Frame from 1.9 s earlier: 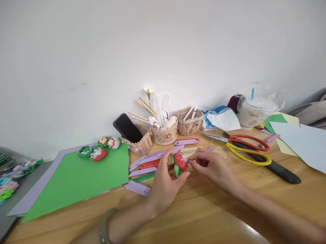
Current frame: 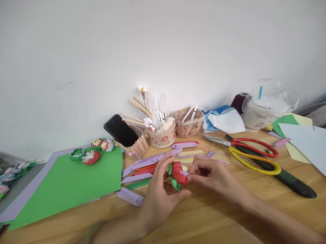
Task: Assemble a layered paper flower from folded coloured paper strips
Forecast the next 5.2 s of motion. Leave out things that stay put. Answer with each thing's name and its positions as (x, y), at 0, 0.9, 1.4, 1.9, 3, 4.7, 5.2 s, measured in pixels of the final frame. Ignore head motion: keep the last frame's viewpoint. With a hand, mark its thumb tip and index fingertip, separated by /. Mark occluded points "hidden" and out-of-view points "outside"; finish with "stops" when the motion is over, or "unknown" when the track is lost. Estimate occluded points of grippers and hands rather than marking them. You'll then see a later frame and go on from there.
left hand: (187, 189)/(173, 158) (189, 193)/(176, 161) (190, 196)/(176, 161) (189, 194)/(175, 161) (174, 171)/(177, 158) unknown
right hand: (184, 176)/(190, 181) (185, 179)/(185, 183) (186, 176)/(187, 181) (186, 177)/(184, 181) (194, 168)/(186, 168) (188, 177)/(184, 184) (191, 178)/(186, 179)

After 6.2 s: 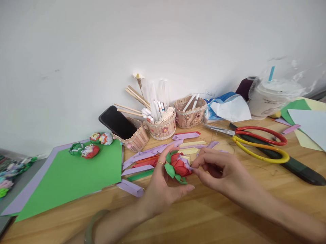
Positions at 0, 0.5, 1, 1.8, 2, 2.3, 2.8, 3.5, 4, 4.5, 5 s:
right hand: (193, 169)/(192, 176) (192, 170)/(189, 180) (195, 168)/(191, 175) (191, 162)/(187, 170) (189, 166)/(192, 175) (188, 170)/(190, 176) (190, 170)/(193, 178) (191, 166)/(191, 177) (191, 169)/(189, 176) (189, 174)/(195, 181) (191, 175)/(195, 183)

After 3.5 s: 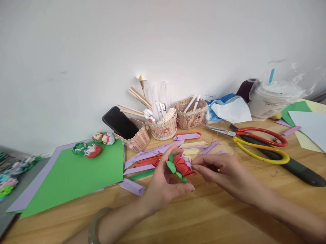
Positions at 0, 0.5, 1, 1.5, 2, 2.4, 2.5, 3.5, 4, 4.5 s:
left hand: (195, 189)/(176, 144) (195, 187)/(176, 146) (198, 191)/(179, 149) (197, 190)/(179, 150) (198, 189)/(179, 150) (197, 184)/(177, 148) (195, 183)/(176, 148) (183, 169)/(176, 146) (195, 188)/(175, 144) (185, 174)/(165, 140)
right hand: (192, 166)/(192, 176) (192, 169)/(190, 176) (190, 174)/(196, 180) (192, 175)/(196, 182) (192, 172)/(193, 179) (193, 170)/(192, 174) (194, 169)/(191, 171) (195, 166)/(191, 169) (194, 164)/(197, 173) (190, 164)/(193, 173)

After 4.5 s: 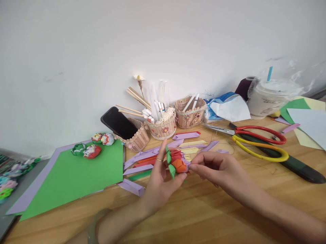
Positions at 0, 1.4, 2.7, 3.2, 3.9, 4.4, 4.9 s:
red, purple and yellow paper flower with green leaves: (178, 163) (180, 163) (182, 164) (184, 166) (186, 169) stops
left hand: (185, 173)/(164, 139) (181, 171)/(171, 144) (182, 175)/(176, 147) (184, 177)/(177, 147) (185, 182)/(179, 152) (185, 182)/(179, 153) (186, 181)/(178, 151)
right hand: (189, 163)/(192, 172) (194, 164)/(191, 170) (194, 164)/(193, 172) (193, 167)/(190, 175) (191, 178)/(194, 178) (188, 176)/(196, 177) (192, 170)/(192, 177)

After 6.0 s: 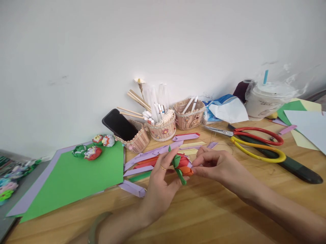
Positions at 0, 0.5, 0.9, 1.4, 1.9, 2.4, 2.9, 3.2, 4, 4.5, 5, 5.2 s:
red, purple and yellow paper flower with green leaves: (183, 166) (179, 163) (180, 164) (176, 162) (176, 161) (180, 163) (179, 162) (178, 162) (180, 163) (184, 167) stops
left hand: (185, 176)/(176, 149) (181, 171)/(169, 145) (183, 174)/(172, 146) (175, 163)/(172, 145) (172, 160)/(179, 155) (183, 172)/(172, 142) (182, 173)/(170, 145) (181, 173)/(169, 145) (175, 175)/(172, 152) (178, 177)/(178, 154) stops
right hand: (186, 167)/(191, 172) (191, 157)/(190, 168) (187, 165)/(191, 171) (195, 153)/(197, 167) (194, 160)/(191, 165) (196, 158)/(197, 167) (195, 161)/(195, 169) (195, 163)/(192, 171) (194, 157)/(201, 171) (192, 165)/(204, 176) (192, 164)/(209, 174) (191, 165)/(196, 172)

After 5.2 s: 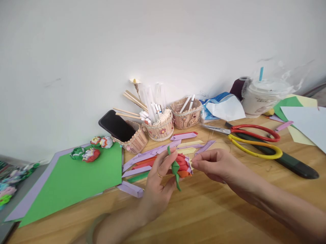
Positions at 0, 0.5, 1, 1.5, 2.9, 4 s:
left hand: (176, 176)/(175, 153) (176, 175)/(176, 154) (176, 175)/(182, 158) (176, 174)/(180, 156) (177, 177)/(185, 162) (177, 174)/(183, 157)
right hand: (188, 165)/(193, 171) (192, 165)/(188, 170) (191, 164)/(190, 170) (187, 163)/(190, 170) (187, 172)/(195, 174) (186, 170)/(188, 172)

